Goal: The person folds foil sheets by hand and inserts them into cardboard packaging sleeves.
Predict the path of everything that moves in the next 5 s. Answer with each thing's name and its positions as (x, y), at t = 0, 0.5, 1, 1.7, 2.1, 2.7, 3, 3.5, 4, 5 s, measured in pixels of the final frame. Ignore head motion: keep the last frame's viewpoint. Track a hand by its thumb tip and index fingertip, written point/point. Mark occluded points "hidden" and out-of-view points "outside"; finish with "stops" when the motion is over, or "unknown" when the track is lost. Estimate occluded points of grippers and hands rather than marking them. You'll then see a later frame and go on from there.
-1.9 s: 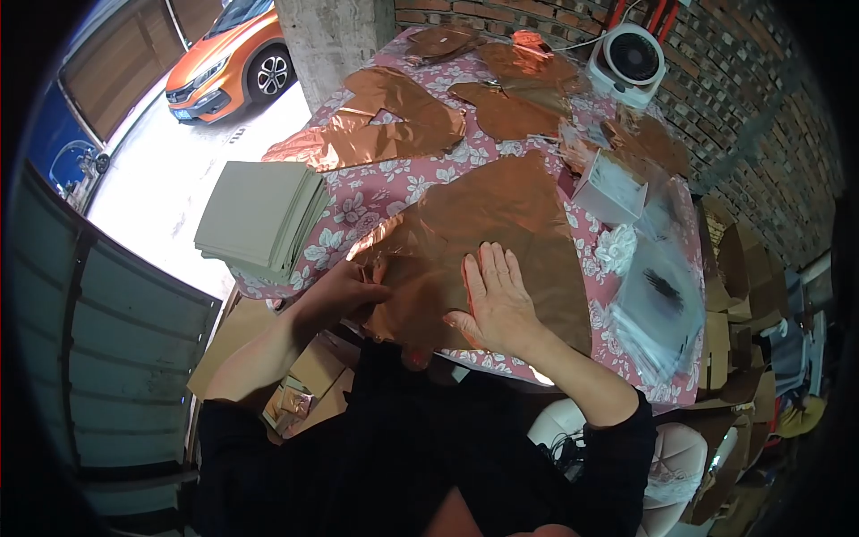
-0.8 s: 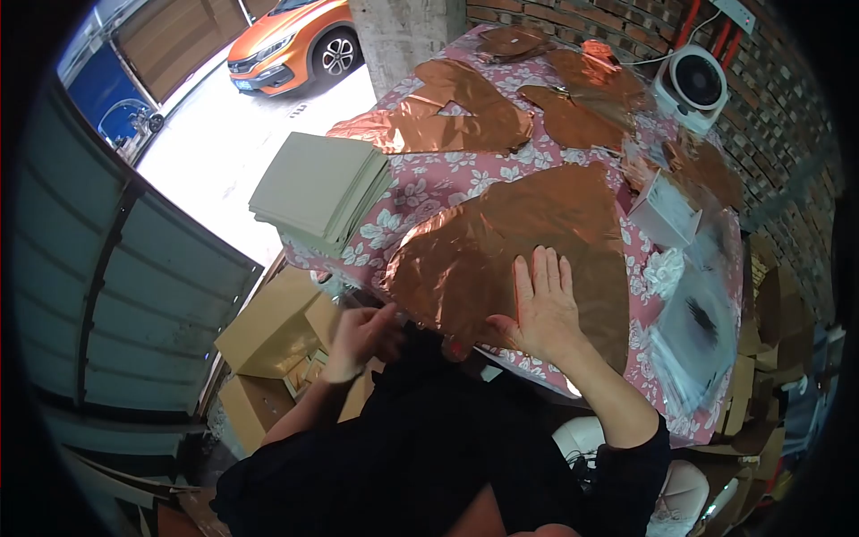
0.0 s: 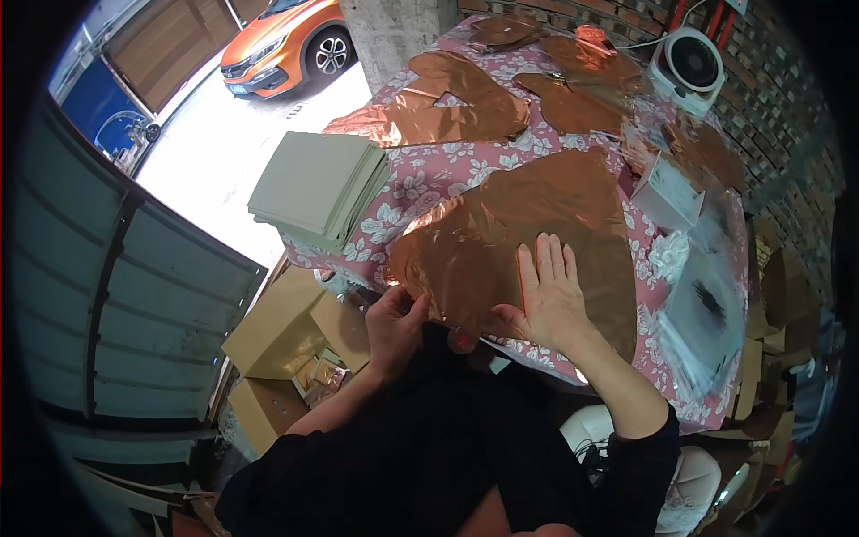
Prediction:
copper foil letter balloon: (523, 242) (528, 237) (544, 231) stops
left hand: (426, 294)/(425, 300) (446, 296)/(438, 285) (497, 337)/(504, 301) (473, 349)/(487, 264) (495, 314)/(498, 263) (507, 333)/(534, 280) (483, 312)/(476, 259) (495, 314)/(507, 279) (501, 352)/(522, 287) (502, 374)/(521, 308)
right hand: (498, 309)/(530, 246) (501, 309)/(529, 246) (504, 309)/(528, 251) (505, 305)/(529, 247) (499, 321)/(525, 250) (506, 312)/(527, 250) (506, 310)/(523, 250) (509, 307)/(528, 248) (516, 308)/(529, 247) (546, 273)/(565, 232)

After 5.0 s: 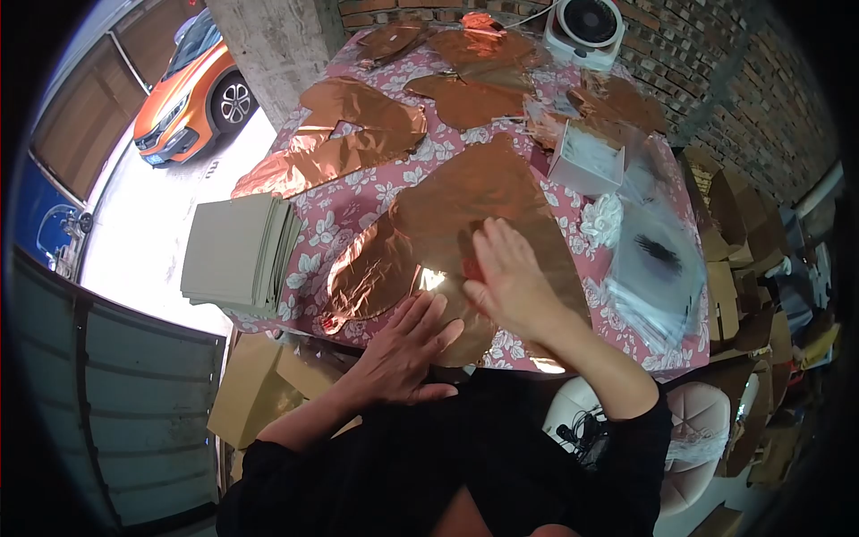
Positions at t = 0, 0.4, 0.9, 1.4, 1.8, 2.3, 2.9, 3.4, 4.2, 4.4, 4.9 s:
copper foil letter balloon: (463, 239) (467, 237) (462, 244) (471, 241) (472, 240) (477, 245) (491, 246) (490, 250) (495, 247) (498, 249) (500, 257)
left hand: (458, 392)/(458, 323) (456, 389)/(457, 325) (360, 234)/(348, 233) (366, 230)/(356, 228) (376, 232)/(365, 229) (393, 240)/(394, 236) (446, 238)/(433, 246) (458, 231)/(463, 191) (470, 259)/(472, 201) (468, 274)/(471, 200) (466, 282)/(470, 201)
right hand: (473, 282)/(483, 235) (455, 303)/(465, 252) unknown

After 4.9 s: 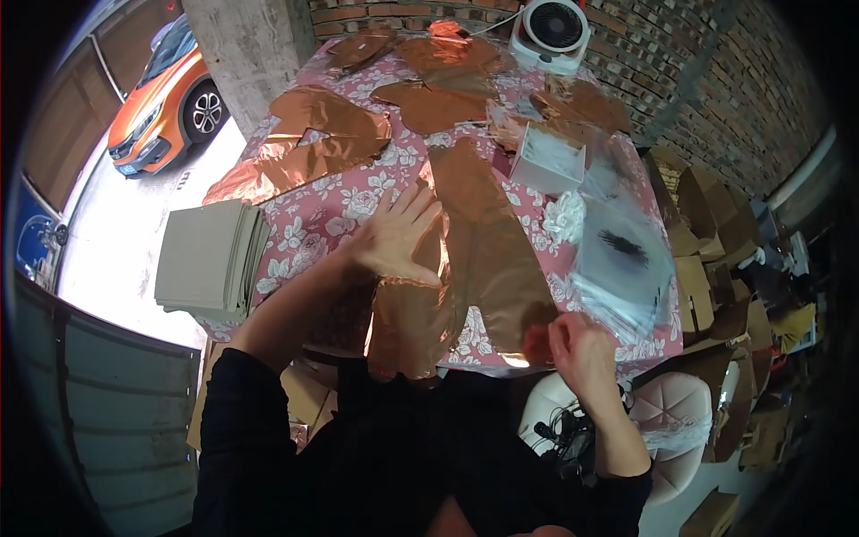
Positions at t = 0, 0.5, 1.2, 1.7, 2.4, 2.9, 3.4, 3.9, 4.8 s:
copper foil letter balloon: (463, 255) (458, 256) (436, 251) (437, 253) (430, 256) (426, 257) (423, 261) (421, 259) (429, 250)
left hand: (431, 281)/(432, 203) (433, 281)/(432, 203) (413, 245)/(435, 199) (421, 263)/(434, 202) (407, 239)/(433, 201) (402, 237)/(433, 201) (409, 241)/(434, 202) (385, 233)/(408, 202) (377, 288)/(404, 269)
right hand: (550, 329)/(562, 330) (556, 322)/(566, 324) (400, 314)/(383, 288) (489, 243)/(501, 209) (466, 259)/(478, 215) (441, 288)/(456, 233) (433, 313)/(444, 240) (433, 319)/(438, 245) (452, 201)/(479, 169)

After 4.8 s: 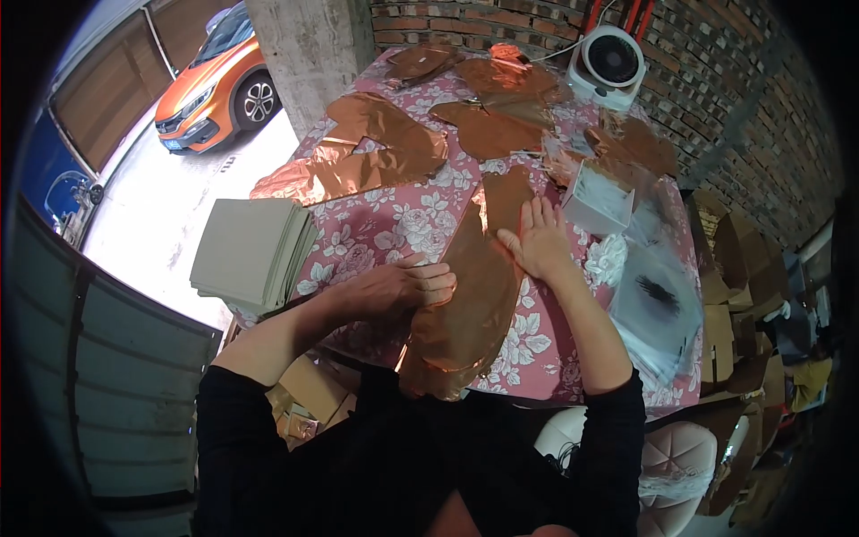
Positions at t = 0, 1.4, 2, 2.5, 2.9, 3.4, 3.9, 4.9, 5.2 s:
copper foil letter balloon: (474, 277) (475, 293) (474, 319) (473, 319) (481, 270) (482, 278) stops
left hand: (419, 307)/(449, 292) (433, 330)/(451, 307) (433, 363)/(443, 344) (431, 362)/(439, 348) (450, 293)/(448, 298) (454, 299)/(447, 306) (450, 299)/(448, 302) (434, 311)/(436, 300) (431, 305)/(434, 289)
right hand: (502, 231)/(530, 201) (486, 385)/(472, 360) (510, 361)/(504, 345) (508, 366)/(500, 353) (515, 310)/(515, 320) (518, 319)/(526, 322) (519, 320)/(527, 321) (518, 319)/(530, 310) (516, 323)/(527, 312)

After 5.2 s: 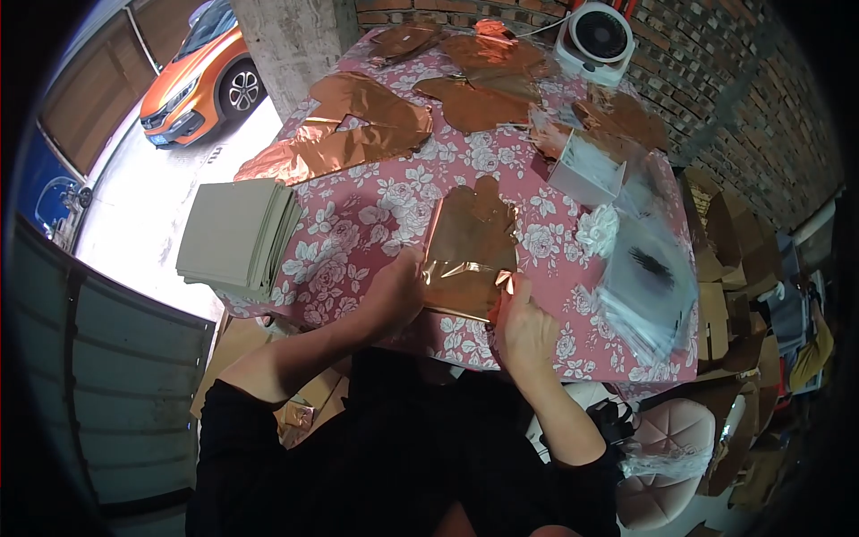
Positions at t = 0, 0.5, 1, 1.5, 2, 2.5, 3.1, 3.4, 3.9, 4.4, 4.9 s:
copper foil letter balloon: (470, 254) (466, 259) (464, 263) (467, 262) (467, 286) (487, 363) (484, 362) (484, 362) (484, 364) (473, 373) (463, 370)
left hand: (417, 278)/(421, 263) (408, 293)/(406, 265) (418, 306)/(413, 270) (471, 308)/(468, 252) (469, 330)/(469, 275) (459, 365)/(460, 334) (443, 370)/(433, 371) (442, 373)/(435, 378) (435, 374)/(435, 372) (435, 374)/(436, 374) (429, 365)/(439, 373)
right hand: (506, 295)/(517, 284) (499, 301)/(512, 289) (497, 307)/(510, 292) (497, 308)/(511, 296) (513, 382)/(509, 407) (516, 389)/(497, 388) (511, 397)/(498, 401) (504, 400)/(497, 397) (502, 396)/(492, 393) (498, 401)/(484, 399) (520, 390)/(501, 392)

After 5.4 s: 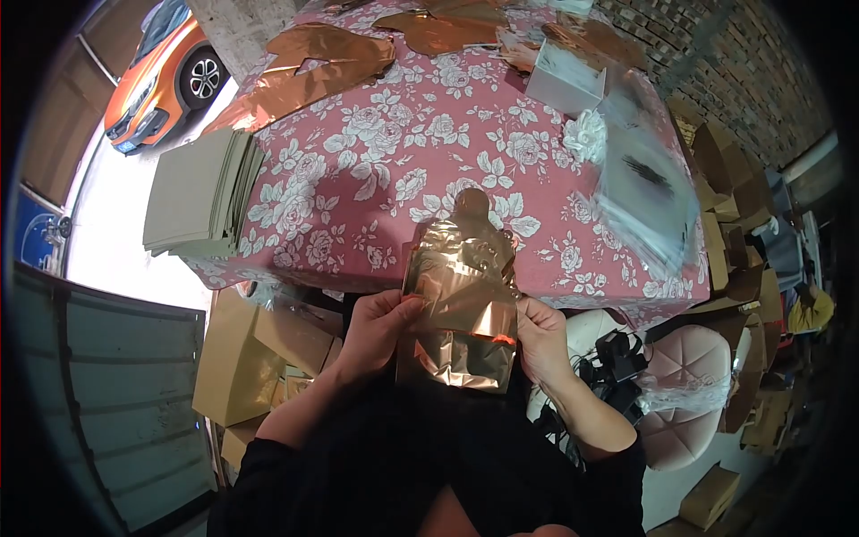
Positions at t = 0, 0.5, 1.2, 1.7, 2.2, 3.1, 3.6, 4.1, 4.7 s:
copper foil letter balloon: (459, 301) (461, 300) (463, 301) (462, 301) (460, 304) (459, 306) (460, 312) (471, 298) (474, 227)
left hand: (419, 299)/(428, 308) (420, 299)/(430, 306) (425, 300)/(426, 310) (424, 302)/(425, 305) (413, 302)/(410, 307) (410, 299)/(404, 300) (420, 308)/(421, 314) (418, 285)/(420, 288) (427, 220)/(435, 219)
right hand: (509, 306)/(500, 318) (511, 306)/(503, 318) (519, 307)/(501, 311) (507, 308)/(497, 319) (508, 311)/(497, 319) (485, 328)/(481, 324) (495, 324)/(493, 329) (512, 306)/(508, 318) (520, 246)/(518, 261)

